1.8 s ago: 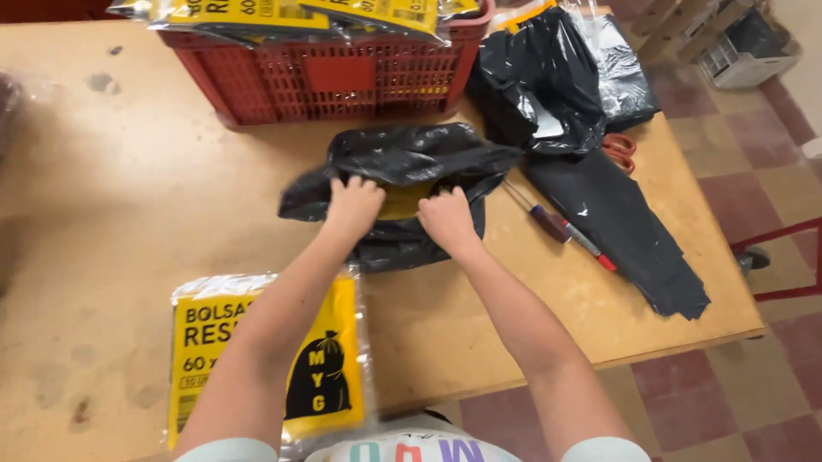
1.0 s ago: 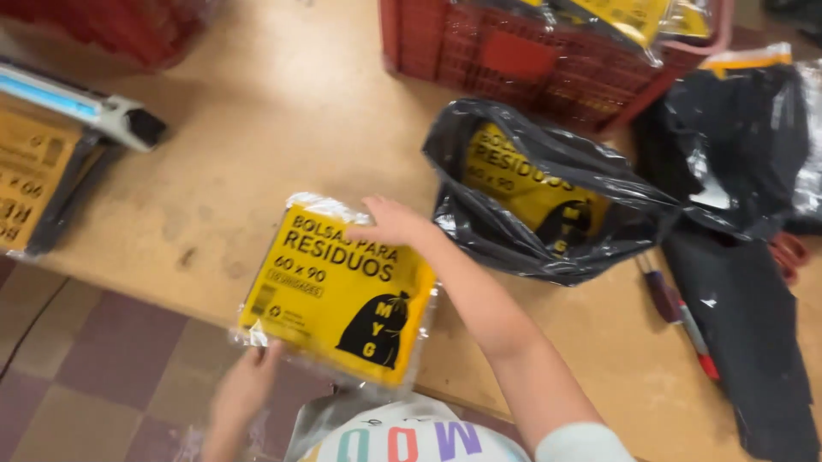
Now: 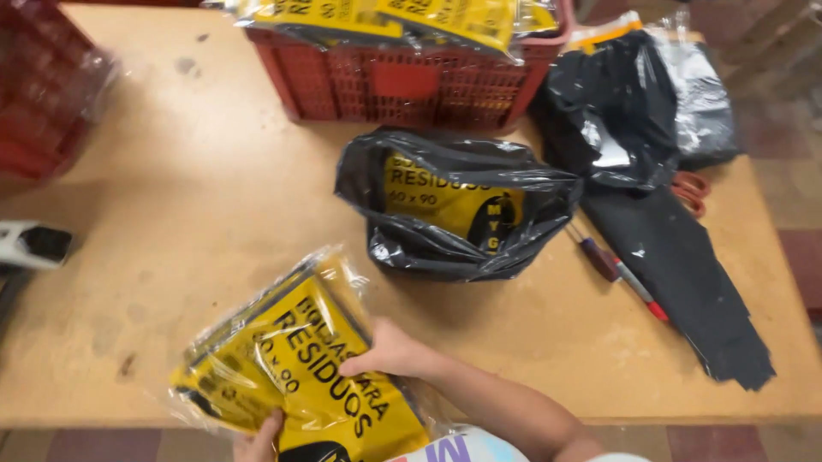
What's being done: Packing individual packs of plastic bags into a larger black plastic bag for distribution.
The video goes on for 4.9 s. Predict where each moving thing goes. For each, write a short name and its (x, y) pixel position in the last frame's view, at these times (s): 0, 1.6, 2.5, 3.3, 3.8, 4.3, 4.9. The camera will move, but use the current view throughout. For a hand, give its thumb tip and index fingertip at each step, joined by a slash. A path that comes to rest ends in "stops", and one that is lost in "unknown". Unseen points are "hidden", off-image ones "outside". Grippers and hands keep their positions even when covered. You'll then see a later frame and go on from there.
large black plastic bag: (452, 205) (398, 191) (396, 254) (355, 299) (383, 296) (373, 291) (370, 296)
stack of yellow bag packs: (306, 372) (480, 220) (425, 232) (363, 302) (347, 289) stops
left hand: (283, 394)/(274, 391) (368, 172)/(389, 167) (383, 335)/(383, 342) (505, 333)/(459, 301) (458, 336)/(454, 304) (450, 318)/(448, 305) (453, 304)/(451, 302)
right hand: (341, 376)/(335, 343) (505, 253)/(505, 246) (442, 274)/(446, 266) (389, 406)/(411, 349) (492, 342)/(494, 338) (483, 274)/(460, 261) (470, 273)/(462, 271)

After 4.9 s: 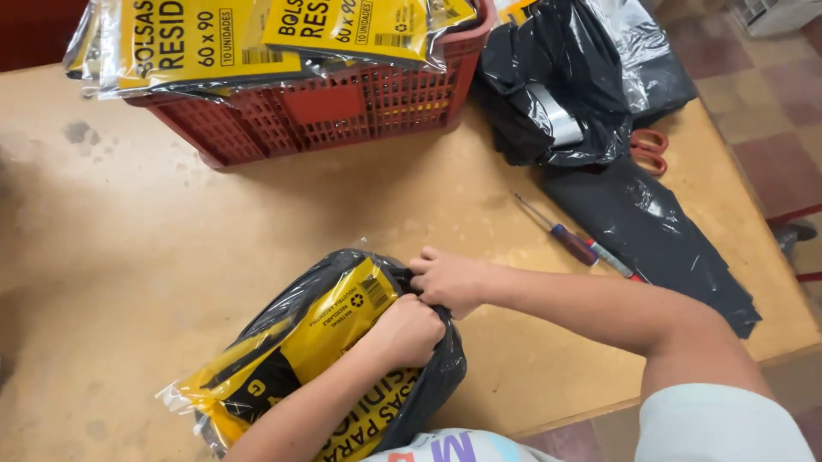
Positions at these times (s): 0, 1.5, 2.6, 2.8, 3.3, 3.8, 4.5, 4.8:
large black plastic bag: (340, 353) (329, 370) (309, 408) (324, 399) (339, 442) (310, 458) (347, 382) (330, 392)
stack of yellow bag packs: (308, 359) (318, 376) (332, 406) (340, 412) (369, 419) (354, 372) (347, 406) (347, 399)
left hand: (429, 341)/(427, 337) (409, 329)/(380, 275) (188, 346)/(211, 331) (206, 413)/(227, 404) outside outside outside outside
right hand: (439, 301)/(431, 301) (344, 225)/(364, 220) (455, 384)/(449, 416) (464, 339)/(480, 379) (319, 449)/(304, 439) outside/(322, 425) outside/(423, 417) outside/(388, 448)

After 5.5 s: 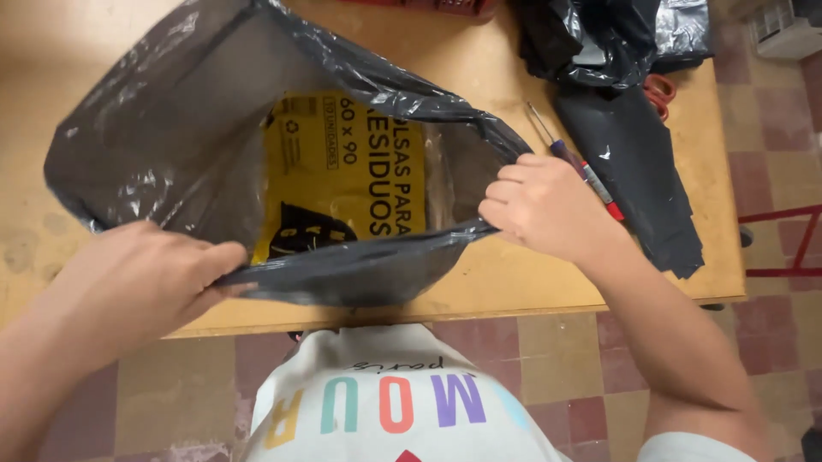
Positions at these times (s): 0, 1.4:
large black plastic bag: (295, 167) (374, 206)
left hand: (245, 292)/(208, 278) (355, 164)/(355, 164)
right hand: (501, 199)/(513, 219) (373, 205)/(373, 214)

